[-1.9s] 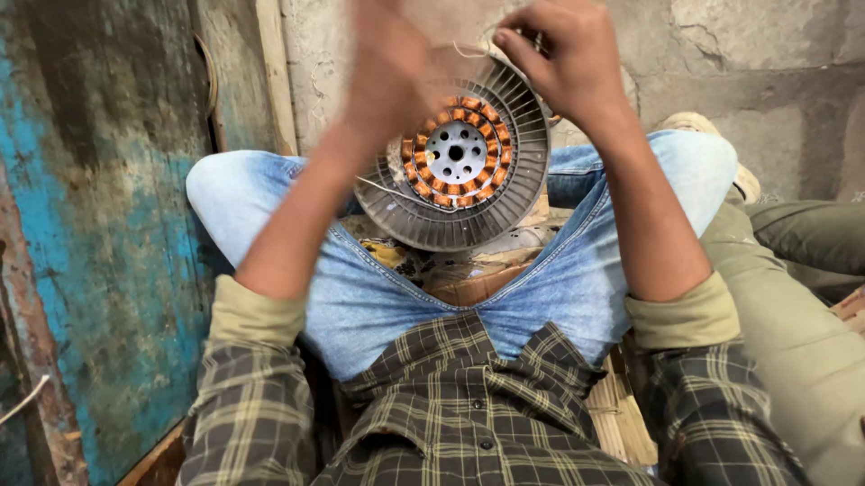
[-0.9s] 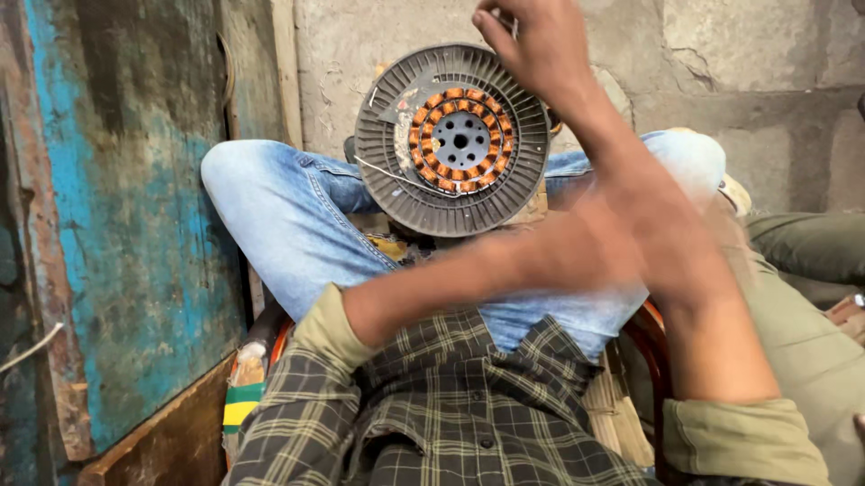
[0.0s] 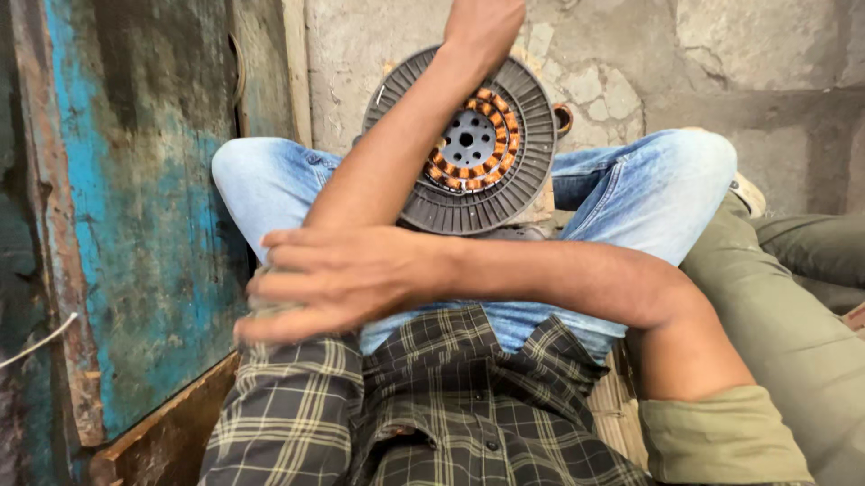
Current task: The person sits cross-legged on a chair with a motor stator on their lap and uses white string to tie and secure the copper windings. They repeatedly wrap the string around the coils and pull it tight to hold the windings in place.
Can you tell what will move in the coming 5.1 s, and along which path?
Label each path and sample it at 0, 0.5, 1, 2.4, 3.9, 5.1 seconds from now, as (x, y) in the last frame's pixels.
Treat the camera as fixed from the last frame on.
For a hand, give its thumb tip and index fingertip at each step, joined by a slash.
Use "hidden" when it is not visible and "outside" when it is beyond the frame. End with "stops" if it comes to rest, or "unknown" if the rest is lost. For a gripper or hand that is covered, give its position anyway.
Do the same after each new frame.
white string: hidden hidden hidden (538, 78) (549, 152) (542, 196)
right hand: (291, 307)/(238, 335) (312, 420)/(233, 430) (296, 415)/(249, 409) (596, 47)/(587, 47) (515, 178)/(517, 174) (500, 176)/(503, 170)

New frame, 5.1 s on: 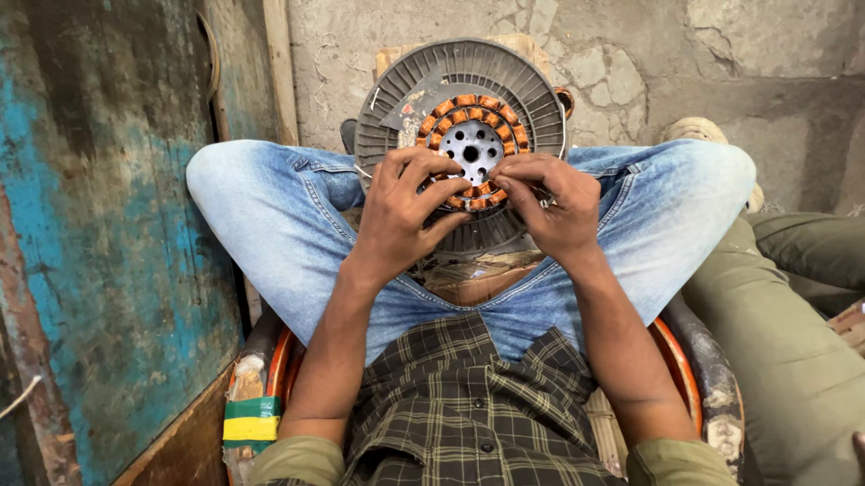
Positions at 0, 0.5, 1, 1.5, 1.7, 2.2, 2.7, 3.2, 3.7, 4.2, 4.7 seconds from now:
white string: (547, 200) (528, 193) (520, 185) (516, 174) (513, 174) (511, 167) (498, 176) (485, 203) (530, 243) (500, 250) (483, 265)
left hand: (465, 219)/(464, 185) (465, 218)/(467, 181) (473, 204)/(483, 200) (464, 202)/(475, 184) (465, 202)/(474, 185) (477, 204)/(487, 200) (493, 270)/(488, 256) (451, 244)/(449, 229) (543, 269)/(548, 239) (560, 409)/(580, 405) (490, 227)/(511, 234)
right hand: (504, 177)/(508, 171) (485, 179)/(488, 169) (480, 184)/(482, 173) (480, 172)/(479, 159) (479, 168)/(480, 155) (480, 165)/(482, 151) (557, 17)/(566, 21) (468, 278)/(466, 232) (855, 209)/(826, 184) (493, 256)/(497, 238) (501, 366)/(492, 342)

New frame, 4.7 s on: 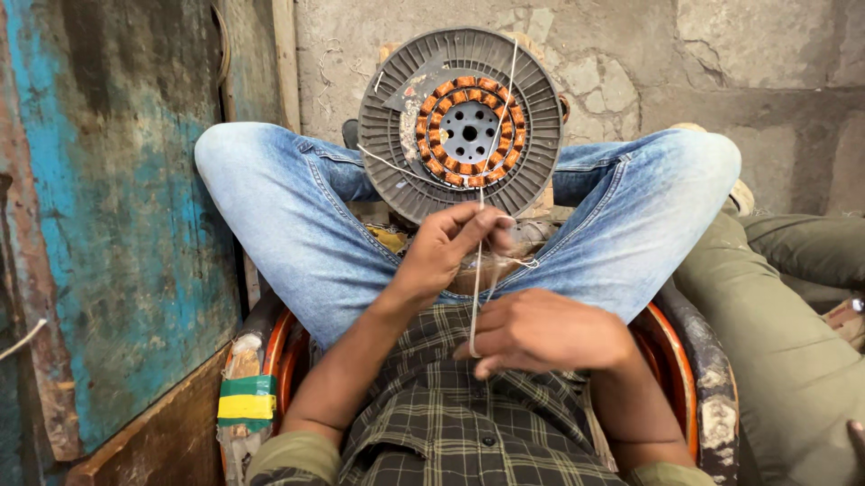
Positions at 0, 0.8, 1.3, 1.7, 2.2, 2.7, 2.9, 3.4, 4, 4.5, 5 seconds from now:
white string: (480, 257) (506, 254) (466, 276) (528, 237) (494, 239) (497, 276) (503, 279) (499, 273) (492, 257) (493, 278) (500, 274)
left hand: (487, 219)/(507, 227) (498, 298)/(492, 271) (402, 214)/(415, 250) (365, 225)/(364, 264) (513, 406)/(513, 388) (505, 331)/(509, 338) (508, 415)/(510, 404) (475, 237)/(495, 253) (482, 371)/(498, 351) (480, 342)/(483, 356) (470, 271)/(484, 282)
right hand: (497, 356)/(488, 333) (514, 258)/(504, 250) (617, 363)/(599, 352) (848, 217)/(831, 233) (481, 250)/(468, 237) (524, 310)/(523, 295) (495, 228)/(482, 211) (491, 427)/(482, 410) (486, 262)/(469, 252) (523, 264)/(507, 263) (498, 365)/(494, 370)

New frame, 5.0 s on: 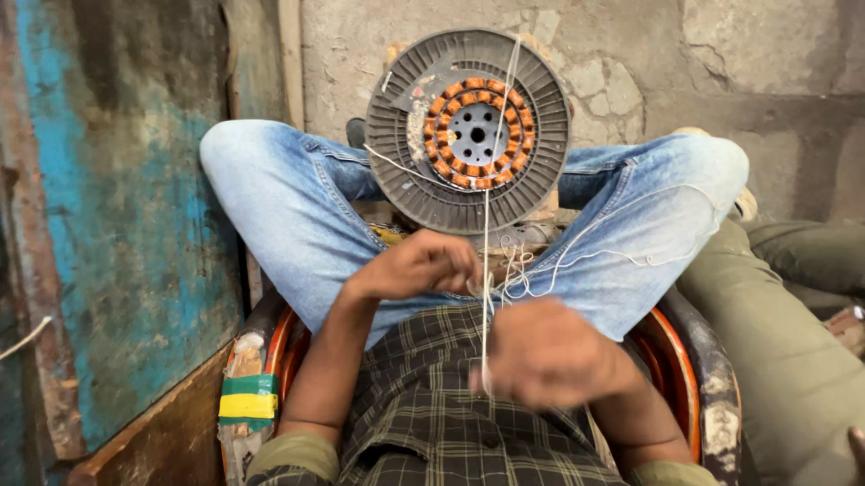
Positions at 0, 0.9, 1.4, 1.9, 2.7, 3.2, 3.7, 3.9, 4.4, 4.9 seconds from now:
white string: (503, 277) (503, 282) (504, 287) (506, 279) (499, 309) (500, 298) (500, 277) (508, 286) (499, 301) (507, 283)
left hand: (473, 273)/(486, 284) (484, 243)/(505, 257) (500, 464)/(494, 448) (463, 238)/(496, 265) (465, 352)/(474, 338) (488, 322)/(462, 333) (458, 262)/(481, 274) (461, 236)/(490, 257) (451, 427)/(453, 409) (483, 306)/(484, 321)
right hand: (500, 369)/(496, 373) (502, 404)/(488, 401) (497, 233)/(483, 229) (455, 444)/(442, 429) (479, 266)/(467, 258) (517, 334)/(525, 325) (486, 316)/(465, 307) (454, 407)/(445, 391) (472, 238)/(459, 231) (497, 415)/(485, 371)

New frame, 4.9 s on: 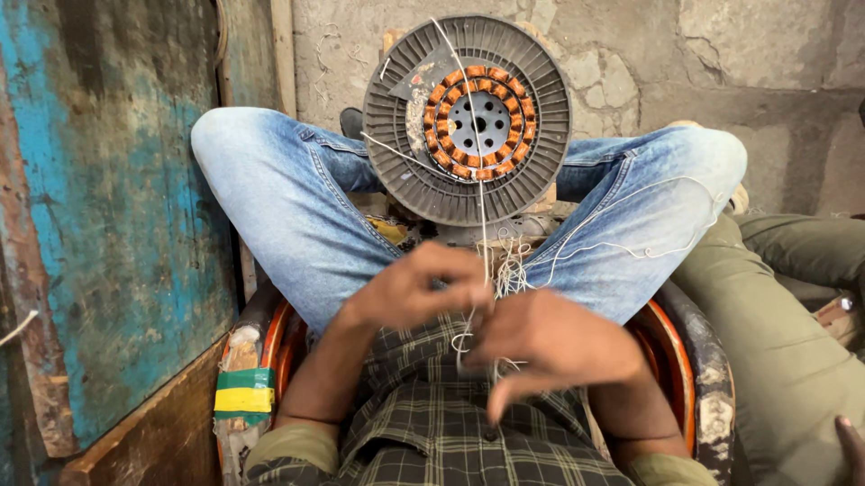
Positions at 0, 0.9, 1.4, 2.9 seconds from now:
white string: (506, 275) (510, 287) (508, 289) (501, 299)
left hand: (481, 298)/(482, 313) (480, 277)/(495, 279) (505, 396)/(505, 375) (468, 195)/(474, 191)
right hand: (495, 406)/(482, 363) (497, 459)/(485, 443) (482, 215)/(470, 210) (487, 218)/(481, 213)

